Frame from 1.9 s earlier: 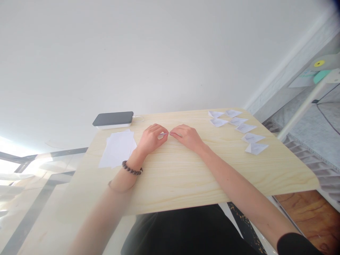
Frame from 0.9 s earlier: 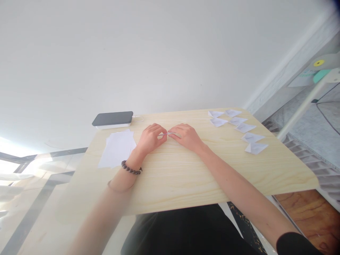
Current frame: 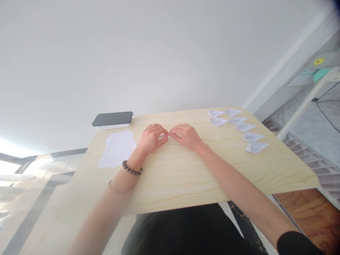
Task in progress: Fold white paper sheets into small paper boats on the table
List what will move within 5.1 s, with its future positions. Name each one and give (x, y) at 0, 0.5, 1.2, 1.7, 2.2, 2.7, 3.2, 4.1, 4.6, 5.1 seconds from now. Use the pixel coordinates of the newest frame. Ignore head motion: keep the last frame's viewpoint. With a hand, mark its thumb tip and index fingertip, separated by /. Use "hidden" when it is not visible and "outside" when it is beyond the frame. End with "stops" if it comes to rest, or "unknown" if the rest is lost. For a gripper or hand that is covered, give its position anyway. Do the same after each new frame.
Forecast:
left hand: (167, 136)/(167, 135) (167, 135)/(167, 134) (166, 134)/(167, 133) (167, 138)/(169, 131) (167, 135)/(166, 131) (166, 136)/(169, 135) (167, 139)/(169, 136) (168, 139)/(168, 137) (168, 140)/(168, 135) (170, 142)/(170, 136)

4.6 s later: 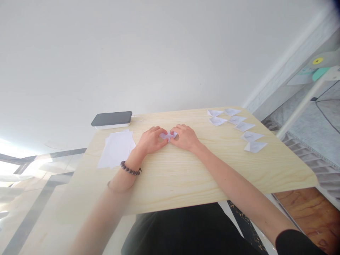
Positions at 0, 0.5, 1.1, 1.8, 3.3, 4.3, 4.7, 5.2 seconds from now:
left hand: (168, 139)/(168, 135) (170, 142)/(169, 136) (165, 137)/(164, 135) (162, 135)/(164, 134) (164, 135)/(165, 135) (162, 133)/(164, 133) (167, 138)/(166, 133) (169, 139)/(168, 134)
right hand: (172, 138)/(172, 136) (171, 140)/(171, 136) (177, 134)/(174, 131) (180, 132)/(174, 130) (179, 131)/(177, 131) (177, 132)/(174, 130) (173, 135)/(170, 132) (174, 135)/(171, 133)

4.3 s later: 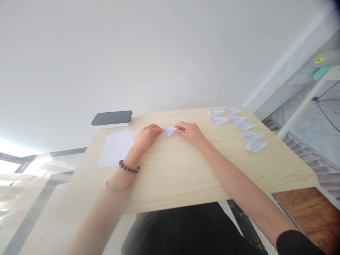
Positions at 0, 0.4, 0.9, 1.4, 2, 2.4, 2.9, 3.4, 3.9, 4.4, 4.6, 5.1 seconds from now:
small folded white paper boat: (169, 131) (167, 133) (168, 135) (169, 137) (168, 132) (168, 131) (169, 131) (168, 133) (171, 130) (195, 125) (208, 126) (218, 126)
left hand: (162, 132)/(165, 132) (168, 137)/(166, 133) (169, 139)/(168, 134) (170, 141)/(170, 136) (167, 136)/(166, 129) (163, 132)/(162, 129) (162, 131)/(162, 130) (162, 131)/(163, 133) (164, 133)/(164, 131) (168, 134)/(167, 129) stops
right hand: (177, 131)/(174, 129) (174, 134)/(171, 131) (174, 135)/(171, 132) (173, 139)/(171, 136) (174, 135)/(173, 131) (176, 132)/(175, 131) (177, 129)/(175, 130) (174, 130)/(173, 131) (181, 127)/(178, 129) (208, 124)/(205, 127) (220, 125)/(218, 127) (223, 125)/(224, 122)

